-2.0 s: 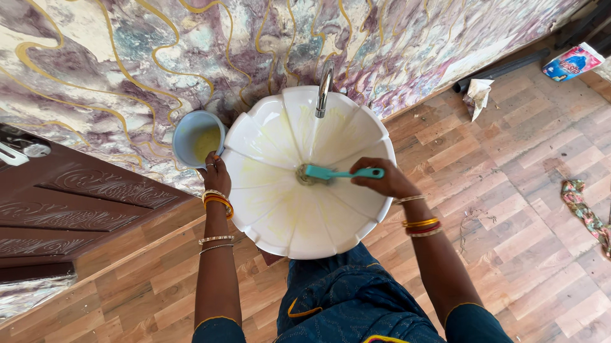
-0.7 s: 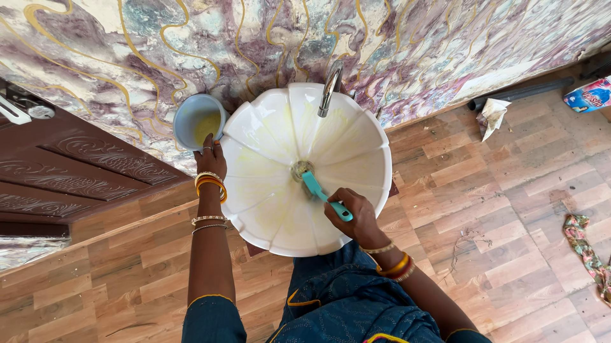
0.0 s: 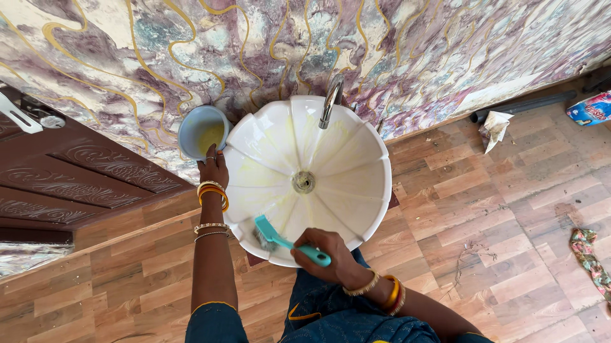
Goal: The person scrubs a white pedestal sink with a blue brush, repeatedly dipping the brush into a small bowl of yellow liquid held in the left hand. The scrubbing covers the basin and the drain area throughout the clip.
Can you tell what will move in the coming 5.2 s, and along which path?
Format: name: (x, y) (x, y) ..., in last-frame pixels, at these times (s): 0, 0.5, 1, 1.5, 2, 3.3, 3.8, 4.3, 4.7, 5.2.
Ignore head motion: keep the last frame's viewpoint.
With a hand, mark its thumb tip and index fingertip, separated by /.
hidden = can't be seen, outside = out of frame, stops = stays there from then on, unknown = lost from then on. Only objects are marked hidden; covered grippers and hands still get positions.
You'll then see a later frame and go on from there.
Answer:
teal scrub brush: (289, 244) (308, 209) (307, 218) (279, 229) (287, 199) (287, 173) (286, 152) (299, 152) (304, 145) (303, 166)
left hand: (219, 151)/(214, 144) (219, 151)/(214, 143) (220, 153)/(214, 145) (216, 154)/(214, 145) (206, 150)/(213, 145) (211, 150)/(214, 145) (213, 150)/(214, 145) (215, 150)/(212, 144) (220, 151)/(212, 144) (220, 150)/(213, 143)
right hand: (299, 250)/(302, 245) (305, 223)/(310, 217) (306, 233)/(310, 226) (289, 238)/(290, 228) (293, 212)/(297, 204) (296, 186)/(296, 177) (295, 167)/(297, 157) (306, 167)/(309, 158) (305, 163)/(308, 153) (304, 181)/(308, 175)

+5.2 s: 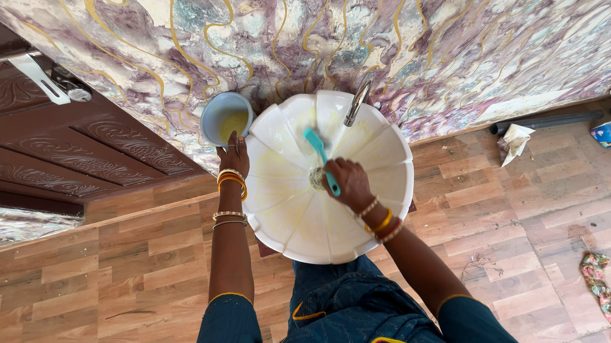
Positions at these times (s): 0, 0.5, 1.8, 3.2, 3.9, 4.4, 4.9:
teal scrub brush: (324, 161) (346, 179) (345, 160) (354, 187) (407, 180) (389, 190) (346, 215)
right hand: (324, 177)/(328, 171) (347, 193)/(353, 186) (353, 177)/(354, 167) (355, 202)/(360, 195) (412, 187)/(414, 181) (395, 191)/(397, 187) (341, 222)/(351, 217)

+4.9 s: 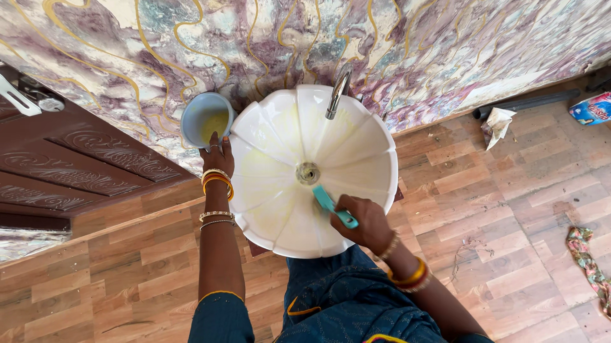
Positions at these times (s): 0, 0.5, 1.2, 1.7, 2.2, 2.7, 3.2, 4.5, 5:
teal scrub brush: (334, 209) (322, 195) (294, 240) (307, 197) (307, 192) (283, 192) (276, 176) (320, 168) (306, 158)
right hand: (329, 217)/(339, 210) (315, 206)/(326, 203) (298, 249)/(304, 242) (303, 214)/(308, 205) (307, 203)/(311, 196) (291, 204)/(294, 195) (289, 193)/(290, 181) (326, 184)/(328, 174) (303, 172)/(306, 163)

